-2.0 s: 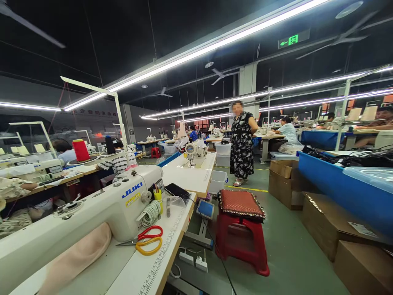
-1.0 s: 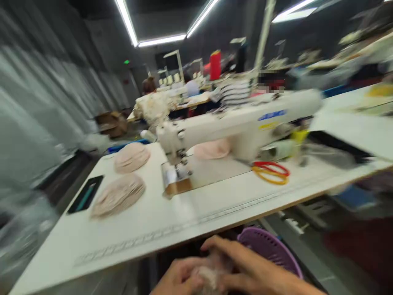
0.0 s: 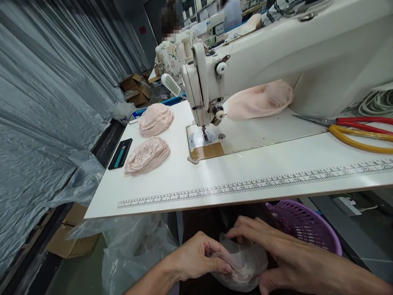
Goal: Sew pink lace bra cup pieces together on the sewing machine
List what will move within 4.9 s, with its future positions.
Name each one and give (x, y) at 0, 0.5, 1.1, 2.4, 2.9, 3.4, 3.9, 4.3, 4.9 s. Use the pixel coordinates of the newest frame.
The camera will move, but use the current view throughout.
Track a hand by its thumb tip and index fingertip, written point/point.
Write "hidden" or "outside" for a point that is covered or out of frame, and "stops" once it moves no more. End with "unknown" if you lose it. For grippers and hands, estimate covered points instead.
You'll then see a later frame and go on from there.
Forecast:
pink lace bra cup piece with mesh lining: (241, 264) (227, 275) (231, 285) (229, 278) (233, 283) (225, 284) (229, 282) (228, 277) (231, 277)
left hand: (238, 274)/(242, 267) (220, 276)/(222, 275) (223, 287)/(219, 283) outside/(224, 283) outside/(223, 289) (228, 280)/(225, 286) outside/(223, 292) outside/(226, 266) (234, 292)/(225, 292)
right hand: (260, 289)/(226, 246) (240, 287)/(244, 281) (257, 294)/(253, 292) outside/(251, 289) outside/(246, 288) outside/(244, 294) outside (235, 287)/(248, 292) (241, 292)/(246, 293)

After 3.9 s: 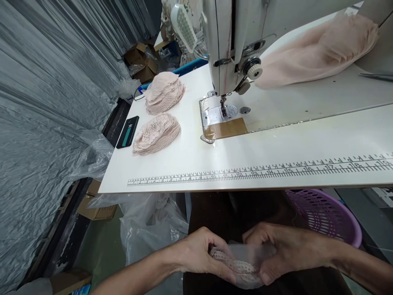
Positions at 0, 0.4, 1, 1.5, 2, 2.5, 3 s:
pink lace bra cup piece with mesh lining: (242, 265) (241, 259) (245, 260) (247, 263) (251, 265) (253, 265) (250, 263)
left hand: (243, 288)/(234, 271) (245, 284)/(237, 247) (250, 277)/(236, 271) (253, 281)/(248, 272) (251, 271)/(249, 271) (244, 261)/(242, 261) (242, 269)/(240, 267)
right hand: (268, 294)/(261, 280) (251, 272)/(263, 276) (257, 277)/(260, 275) (264, 288)/(276, 282) (265, 285)/(268, 279) (283, 288)/(272, 280) (272, 283)/(271, 280)

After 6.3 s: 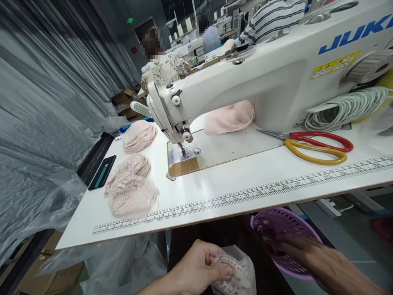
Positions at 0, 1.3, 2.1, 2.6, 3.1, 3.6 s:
pink lace bra cup piece with mesh lining: (236, 273) (230, 269) (239, 271) (232, 280) (223, 294) outside
left hand: (242, 274)/(239, 275) (228, 272)/(228, 290) (228, 268)/(230, 289) outside/(227, 289) outside outside

